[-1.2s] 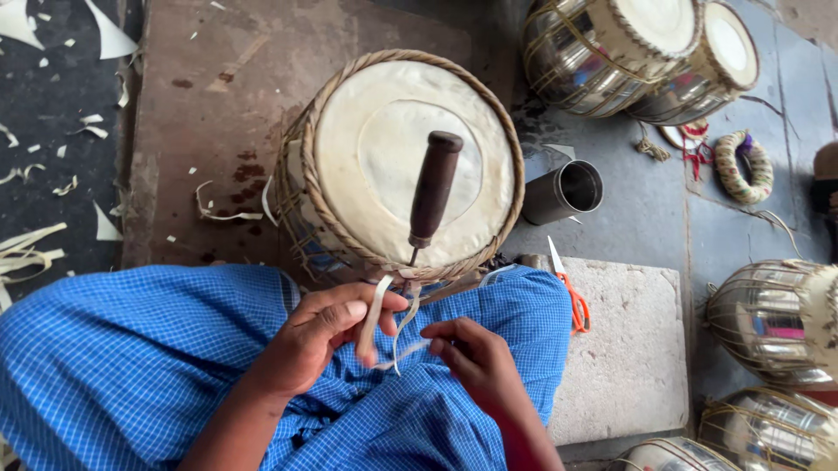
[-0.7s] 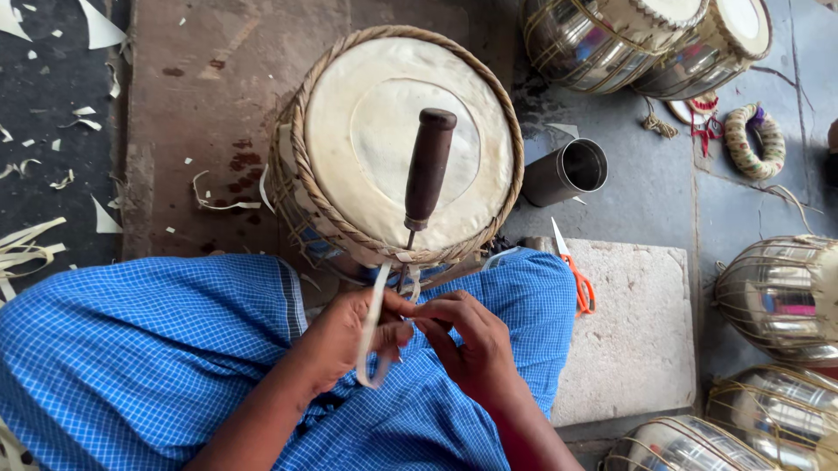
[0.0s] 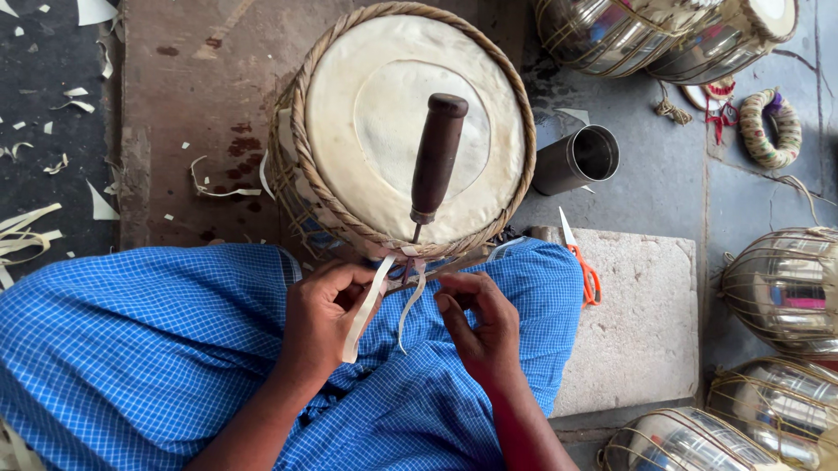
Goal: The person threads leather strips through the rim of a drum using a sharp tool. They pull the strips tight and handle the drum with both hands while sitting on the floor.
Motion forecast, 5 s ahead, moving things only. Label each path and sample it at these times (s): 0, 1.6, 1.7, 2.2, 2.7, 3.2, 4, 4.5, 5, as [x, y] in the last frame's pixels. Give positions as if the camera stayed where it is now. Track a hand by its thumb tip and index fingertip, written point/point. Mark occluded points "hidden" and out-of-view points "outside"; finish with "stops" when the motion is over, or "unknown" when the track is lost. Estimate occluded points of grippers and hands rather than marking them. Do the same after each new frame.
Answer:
wooden-handled awl: [436, 162] hidden [558, 210] [429, 388] [429, 388] [429, 388] [435, 391] [590, 184] [477, 165]
yellowish leather strip: [365, 311] [410, 306] [408, 299] [416, 281] [507, 177] [475, 285] [482, 121] stops
drum with braided rim: [406, 137] [435, 152] [434, 147] [414, 130] [412, 137] [412, 130] [416, 137] [412, 139] [409, 141]
left hand: [383, 290]/[381, 282] [417, 276]/[443, 263] [419, 265]/[446, 253] [412, 247]/[413, 222] [405, 262]/[412, 236] [414, 262]/[411, 247] [410, 257]/[401, 237] [440, 221]/[424, 223] [431, 211]/[417, 219]

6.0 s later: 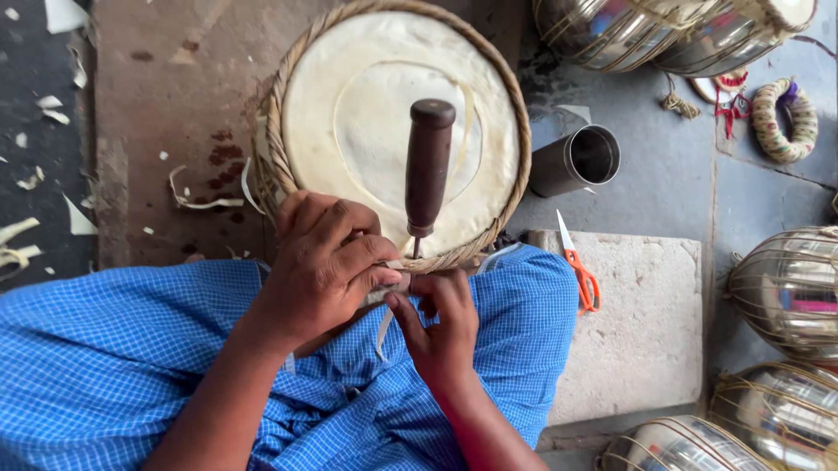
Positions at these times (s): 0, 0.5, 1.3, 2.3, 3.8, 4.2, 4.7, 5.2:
wooden-handled awl: [427, 170] [427, 170] [427, 170] [427, 170] [424, 161] [466, 93] [432, 284] [413, 395]
white leather strip: [384, 327] [394, 307] [383, 317] [382, 314] [386, 305] [401, 275] [402, 195] [415, 201]
left hand: [400, 282]/[390, 257] [393, 287]/[368, 274] [413, 335]/[420, 299] [393, 292]/[391, 286] [390, 273]/[418, 242] [382, 284]/[419, 264] [386, 258]/[404, 237] [394, 247]/[398, 224]
right hand: [396, 300]/[419, 290] [381, 343]/[376, 340] [413, 334]/[411, 319] [423, 296]/[425, 281] [417, 178]/[481, 121] outside [404, 389]/[376, 368] [408, 245]/[419, 236]

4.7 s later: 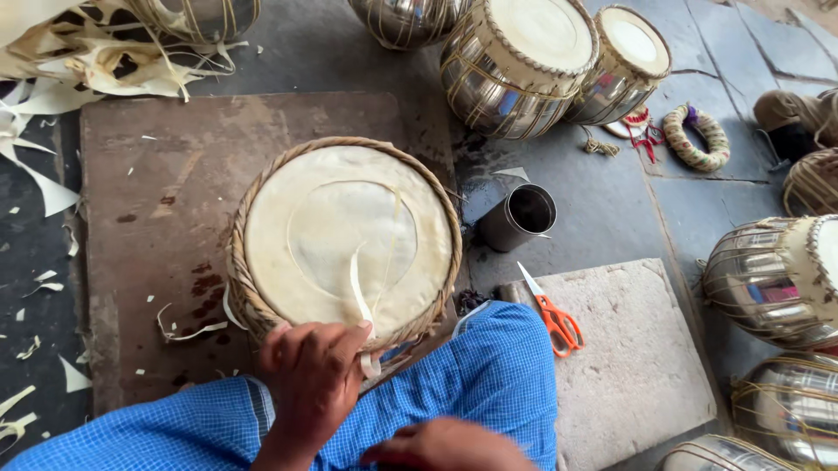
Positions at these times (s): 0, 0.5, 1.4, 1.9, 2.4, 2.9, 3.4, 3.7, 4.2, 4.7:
wooden-handled awl: [395, 358] outside outside outside outside [529, 262] [492, 291] [512, 345] [490, 349] [528, 332]
white leather strip: [359, 290] [368, 294] [463, 322] [387, 247] stops
drum with braided rim: [344, 249] [349, 240] [350, 246] [325, 248] [334, 247] [329, 245] [329, 245] [327, 246] [328, 244] [333, 261]
left hand: [357, 349]/[366, 328] [362, 337]/[358, 318] [367, 350]/[355, 345] [383, 354]/[371, 340] [385, 364]/[383, 334] [385, 371]/[383, 349] [381, 377]/[385, 351] [384, 373]/[386, 349] [393, 372]/[388, 352] [393, 360]/[383, 349]
right hand: outside/[369, 461] [374, 333]/[382, 323] [403, 291]/[399, 298] [423, 457]/[412, 447] outside [579, 223]/[575, 203] [598, 252]/[561, 241] [631, 334]/[612, 366] [617, 338]/[583, 359] [557, 351]/[496, 309]

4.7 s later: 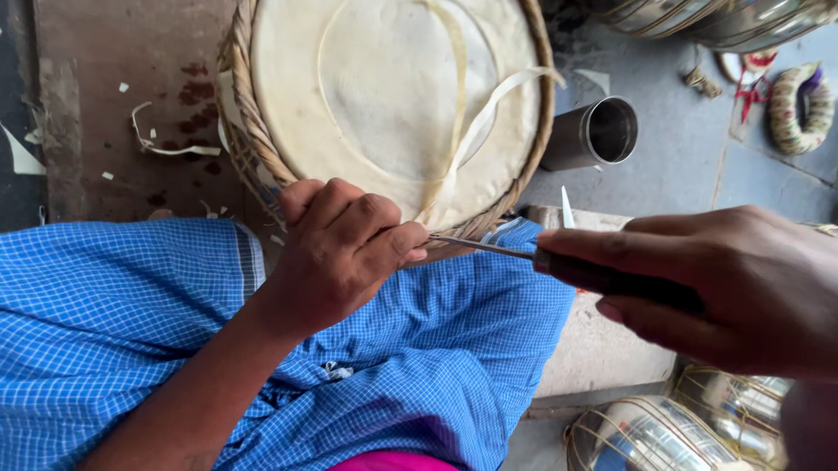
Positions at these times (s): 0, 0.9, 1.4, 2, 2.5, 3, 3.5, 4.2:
wooden-handled awl: [602, 276] [435, 323] [416, 323] [439, 364] [439, 364] [439, 364] [415, 324] [411, 322]
yellowish leather strip: [460, 98] [460, 98] [473, 83] [468, 327] [515, 267] [477, 250] [425, 173] [425, 170]
drum with braided rim: [390, 105] [397, 85] stops
left hand: [423, 255]/[418, 240] [412, 240]/[431, 207] [448, 160]/[430, 157] [437, 258]/[442, 248] [477, 304]/[463, 270] [456, 264]/[439, 262] [392, 206]/[378, 199] [392, 204]/[380, 204]
right hand: [620, 305]/[564, 236] [441, 344]/[438, 287] [411, 329]/[428, 271] [454, 257]/[434, 256] [503, 298]/[514, 291] [482, 264]/[493, 228] [383, 325]/[402, 262] [382, 324]/[402, 264]

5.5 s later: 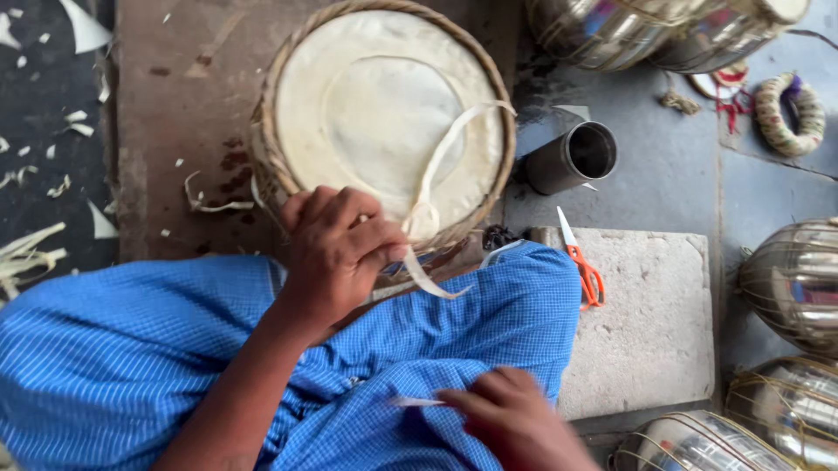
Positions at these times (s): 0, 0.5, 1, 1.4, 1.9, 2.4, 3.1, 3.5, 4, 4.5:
wooden-handled awl: [471, 408] [420, 365] [420, 365] [420, 365] [420, 365] [482, 359] [559, 164] [417, 152] [488, 204] [517, 245]
yellowish leather strip: [424, 279] [410, 255] [450, 303] [410, 271] stops
left hand: [409, 249]/[401, 244] [394, 259]/[394, 236] [401, 259]/[394, 247] [397, 265]/[389, 244] [403, 262]/[403, 230] [415, 273]/[407, 249] [410, 264]/[409, 255] [415, 270]/[410, 251] [418, 259]/[411, 243] [419, 260]/[412, 241]
right hand: [468, 427]/[447, 395] [419, 257]/[405, 279] [516, 380]/[513, 400] [438, 355]/[420, 342] [479, 366]/[463, 352] [514, 396]/[485, 347] [719, 171]/[668, 133] [480, 197]/[519, 167] [573, 170]/[573, 119] [590, 289]/[581, 266]

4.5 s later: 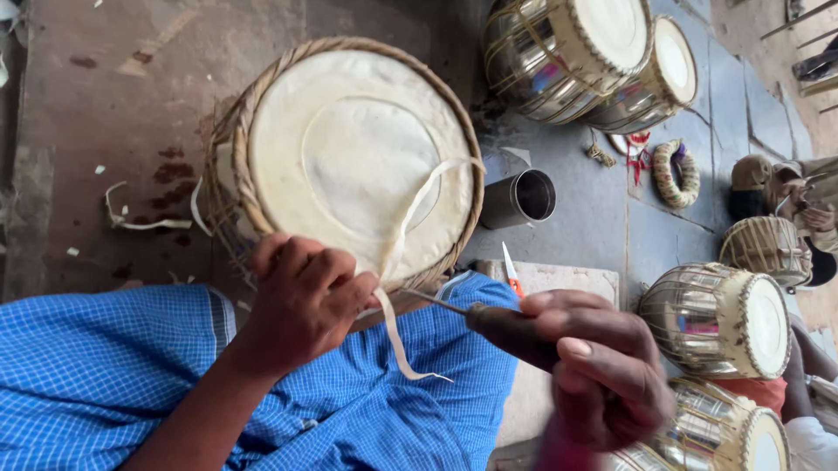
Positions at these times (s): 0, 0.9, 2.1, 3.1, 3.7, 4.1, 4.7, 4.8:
wooden-handled awl: [511, 332] [431, 376] [395, 388] [376, 360] [374, 358] [369, 361] [419, 401] [417, 400]
white leather strip: [419, 196] [419, 196] [460, 308] [385, 218] [384, 222] [381, 228] [381, 236] [381, 236]
left hand: [380, 303]/[376, 285] [378, 297]/[378, 282] [411, 318]/[407, 297] [376, 257]/[350, 259] [375, 254]/[355, 254] [379, 265]/[359, 263] [360, 276]/[349, 266] [355, 275]/[348, 259]
right hand: [564, 365]/[556, 344] [452, 383]/[424, 340] [451, 352]/[432, 348] [362, 375]/[371, 313] [357, 377]/[365, 314] [350, 378]/[360, 318] [357, 406]/[353, 399] [349, 391]/[339, 375]

